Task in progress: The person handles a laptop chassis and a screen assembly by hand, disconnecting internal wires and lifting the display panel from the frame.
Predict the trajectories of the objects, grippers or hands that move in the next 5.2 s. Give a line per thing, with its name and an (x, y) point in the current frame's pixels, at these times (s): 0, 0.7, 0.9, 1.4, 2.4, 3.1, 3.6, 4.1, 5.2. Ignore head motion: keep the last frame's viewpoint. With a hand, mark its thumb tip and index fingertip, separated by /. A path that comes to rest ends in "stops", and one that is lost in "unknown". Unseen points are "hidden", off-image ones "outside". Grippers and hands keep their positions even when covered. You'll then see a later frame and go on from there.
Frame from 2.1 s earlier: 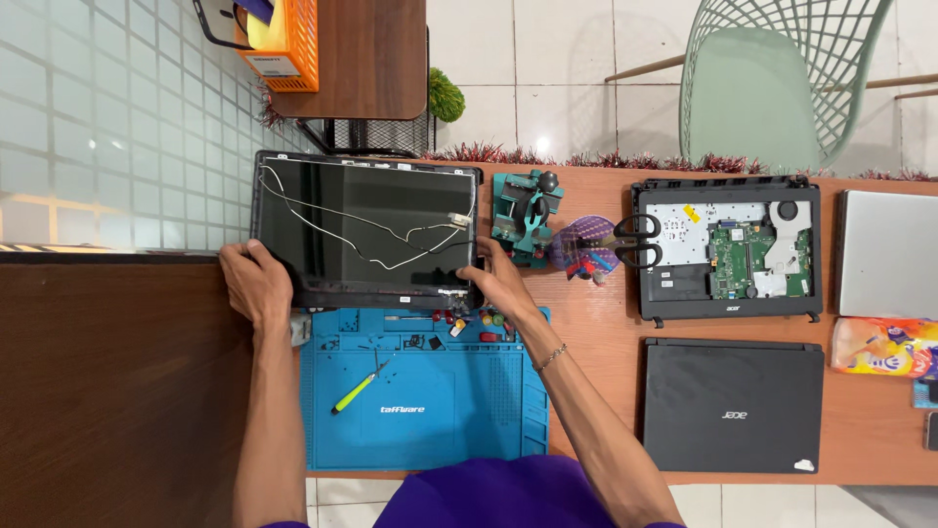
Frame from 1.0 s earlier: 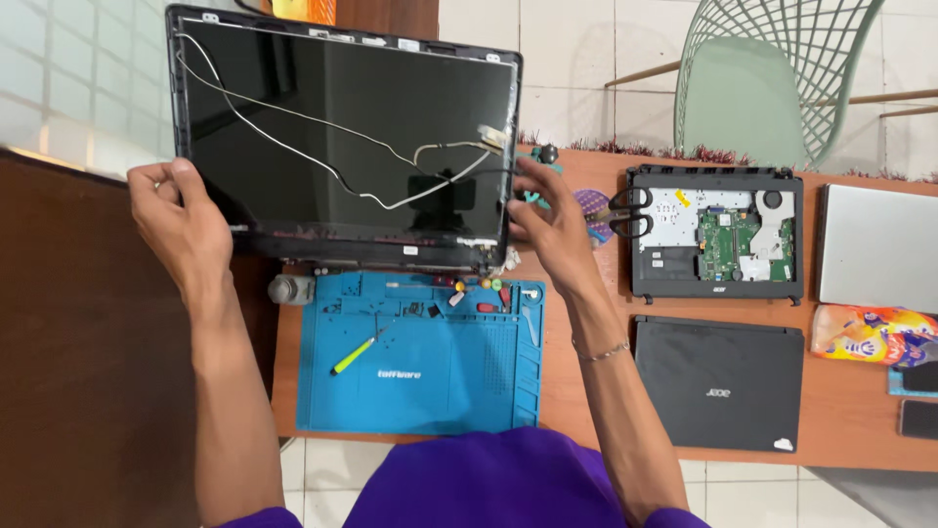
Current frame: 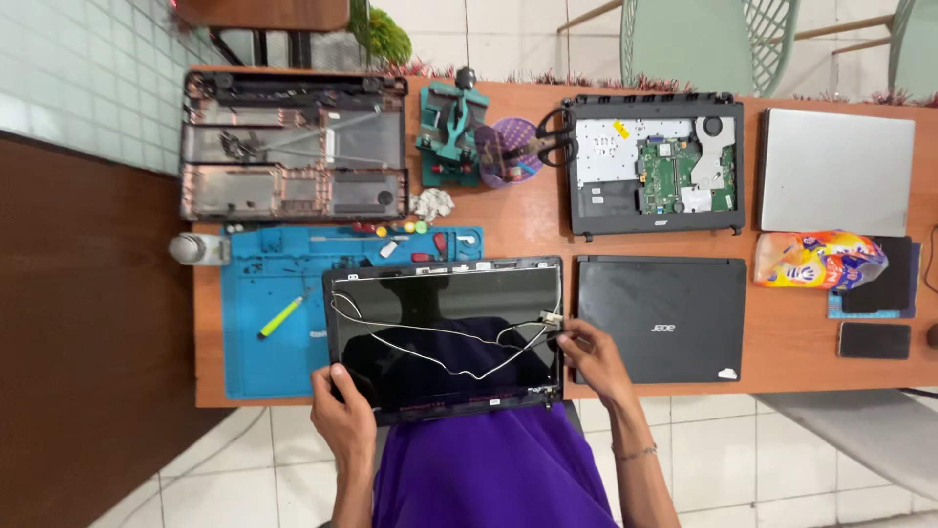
glossy black LCD panel: (446, 334) (460, 318) (458, 315) (456, 316) (455, 326) stops
black laptop screen lid with silver lining: (446, 339) (460, 321) (458, 318) (456, 319) (454, 329) stops
left hand: (338, 367)/(345, 374) (365, 332)/(360, 335) (365, 328)/(363, 333) (370, 321)/(367, 330) (372, 323)/(363, 340) stops
right hand: (561, 338)/(558, 332) (546, 326)/(547, 318) (541, 326)/(543, 316) (539, 318)/(546, 305) (537, 320)/(544, 311) (541, 317)/(548, 307) (541, 325)/(546, 314) (545, 326)/(552, 312) (536, 324)/(544, 314)

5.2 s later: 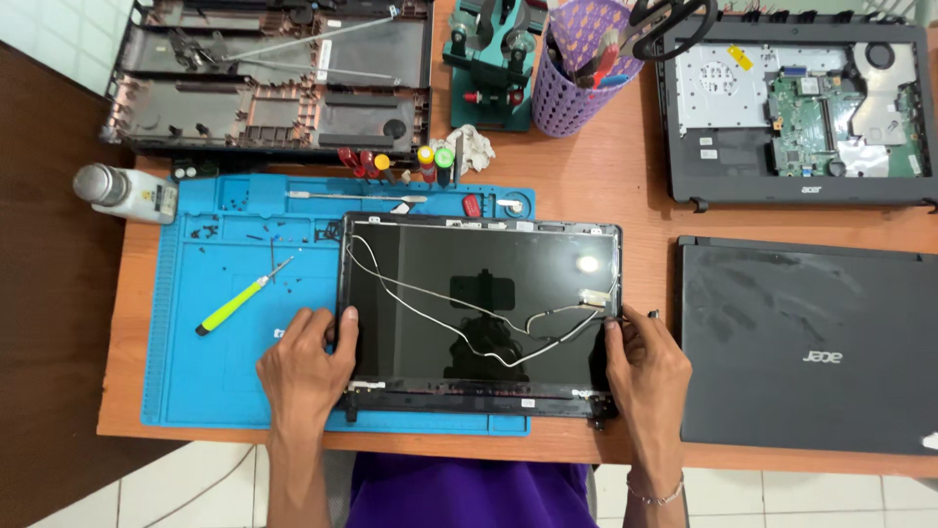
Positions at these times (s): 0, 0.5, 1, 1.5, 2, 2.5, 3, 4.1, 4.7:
gray and black display cable with connectors: (484, 311) (484, 311) (469, 336) (413, 350) (332, 347) (211, 348) (233, 370) (217, 327) (217, 327)
thin white antenna wire: (501, 359) (501, 359) (501, 359) (493, 356) (469, 332) (471, 351) (482, 332) (537, 378) (528, 380)
left hand: (348, 312)/(329, 338) (407, 324)/(400, 294) (415, 331)/(406, 329) (402, 311)/(363, 273) (298, 289)/(305, 280) (146, 321)/(188, 300) (252, 320)/(253, 304) (331, 289)/(325, 273) (454, 282)/(451, 258)
right hand: (612, 323)/(625, 308) (616, 318)/(625, 317) (584, 301)/(589, 299) (489, 311)/(494, 298) (457, 325)/(455, 298) (452, 359)/(459, 328) (486, 344)/(477, 334) (573, 346)/(576, 324) (633, 278)/(642, 272)

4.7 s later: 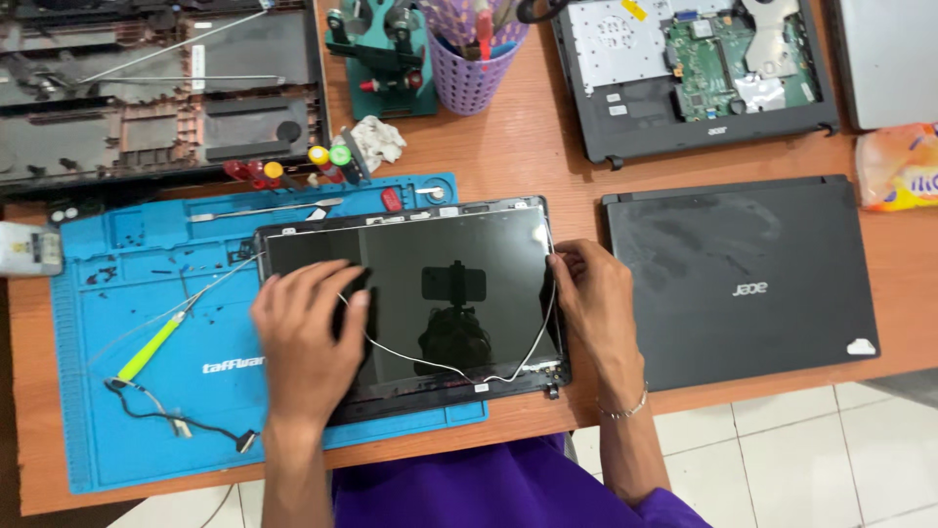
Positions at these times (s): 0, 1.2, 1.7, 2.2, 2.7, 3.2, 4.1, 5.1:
thin white antenna wire: (469, 377) (474, 371) (476, 356) (479, 360) (484, 354) (485, 354) (487, 362) (480, 384)
left hand: (362, 295)/(355, 270) (505, 228)/(495, 213) (506, 231)/(501, 215) (482, 225)/(491, 196) (497, 220)/(499, 196) (504, 213)/(501, 204) (502, 203)/(496, 203) (280, 306)/(258, 287)
right hand: (550, 256)/(558, 249) (555, 228)/(561, 234) (550, 202)/(555, 204) (541, 201)/(546, 202) (542, 197)/(541, 200) (545, 198)/(544, 201) (560, 192)/(546, 196) (534, 227)/(544, 201)

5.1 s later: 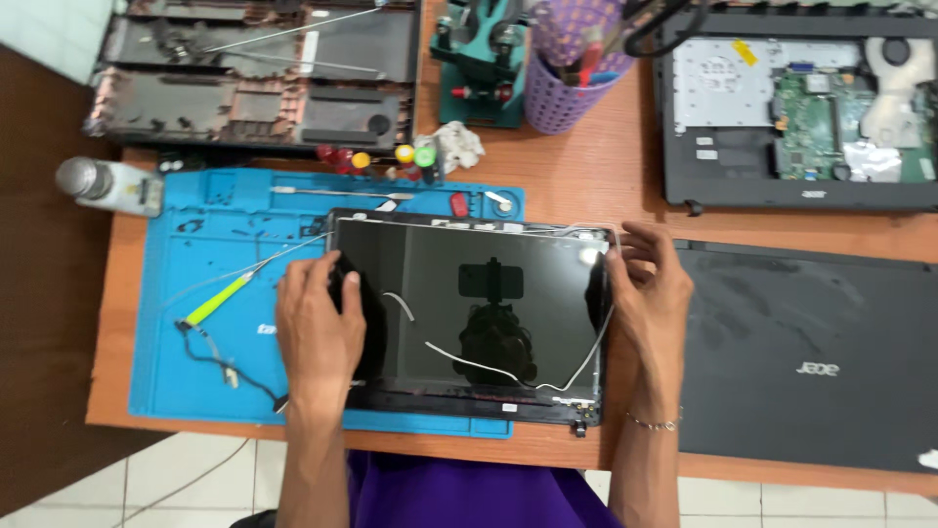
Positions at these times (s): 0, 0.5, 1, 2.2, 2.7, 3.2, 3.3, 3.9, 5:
left hand: (352, 275)/(336, 253) (347, 298)/(322, 276) (296, 342)/(312, 309) (320, 342)/(313, 301) (335, 331)/(315, 301) (337, 325)/(316, 299) (337, 327)/(316, 301) (349, 325)/(323, 299) (324, 312)/(334, 295)
right hand: (611, 248)/(627, 223) (608, 297)/(622, 269) (609, 317)/(621, 281) (608, 327)/(631, 280) (596, 327)/(636, 276) (607, 326)/(645, 271) (609, 326)/(644, 272) (609, 322)/(648, 273) (621, 331)/(630, 290)

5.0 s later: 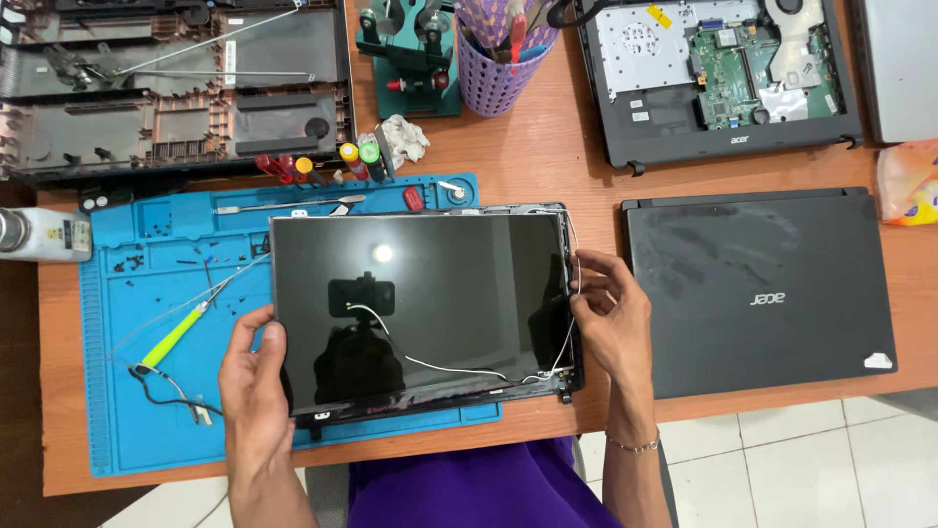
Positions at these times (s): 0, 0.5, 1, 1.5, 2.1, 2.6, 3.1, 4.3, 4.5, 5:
glossy black LCD panel: (422, 309) (377, 327) (321, 328) (345, 277) (556, 288) (712, 294) (743, 291) stops
left hand: (275, 328)/(284, 310) (217, 366)/(229, 346) (128, 409)/(130, 381) (147, 328)/(148, 300) (395, 303)/(390, 281) (590, 297)/(579, 283) (617, 298)/(600, 285) (638, 317)/(596, 284) (633, 326)/(601, 292) (629, 329)/(598, 290)
right hand: (577, 295)/(579, 255) (581, 299)/(571, 254) (522, 282)/(499, 264) (553, 266)/(518, 240) (735, 310)/(723, 276) (877, 329)/(861, 300) (895, 310)/(884, 287) outside/(899, 275) outside/(904, 272) outside/(903, 269)

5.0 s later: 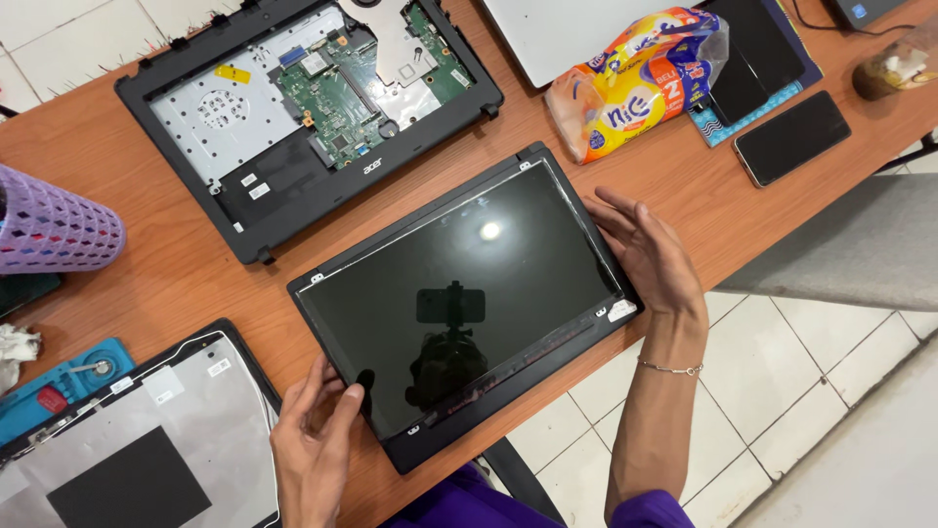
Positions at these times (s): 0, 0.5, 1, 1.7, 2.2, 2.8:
thin white antenna wire: (267, 411) (267, 411) (267, 411) (267, 411) (267, 411) outside
left hand: (354, 390)/(324, 357) (349, 388)/(318, 352) (269, 418)/(258, 383) outside outside outside
right hand: (643, 201)/(599, 191) (634, 200)/(593, 186) (521, 260)/(508, 234) (206, 423)/(201, 387) (209, 358)/(185, 314) (230, 334)/(220, 310)

